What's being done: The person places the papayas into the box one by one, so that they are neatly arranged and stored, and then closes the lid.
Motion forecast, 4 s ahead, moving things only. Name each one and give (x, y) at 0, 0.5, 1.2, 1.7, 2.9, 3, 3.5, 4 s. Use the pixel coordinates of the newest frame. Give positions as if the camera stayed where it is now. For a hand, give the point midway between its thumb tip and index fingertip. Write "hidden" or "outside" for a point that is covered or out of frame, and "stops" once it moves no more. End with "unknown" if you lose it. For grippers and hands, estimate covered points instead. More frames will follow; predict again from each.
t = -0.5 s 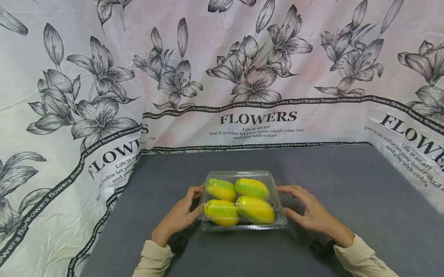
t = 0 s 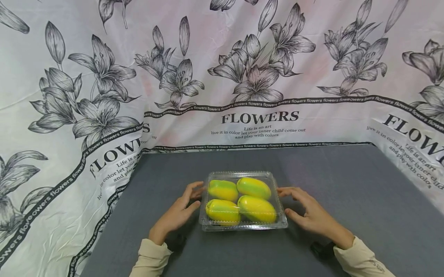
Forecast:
clear plastic clamshell box: (243, 201) (244, 200) (242, 194) (242, 191) (245, 181) stops
left hand: (208, 192) (213, 205) (213, 199) (213, 195) (217, 199) stops

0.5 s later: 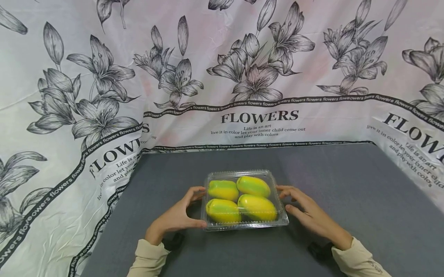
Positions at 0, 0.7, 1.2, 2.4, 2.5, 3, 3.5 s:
clear plastic clamshell box: (243, 199) (241, 194) (241, 191) (244, 181) stops
left hand: (213, 204) (212, 199) (213, 195) (217, 199) stops

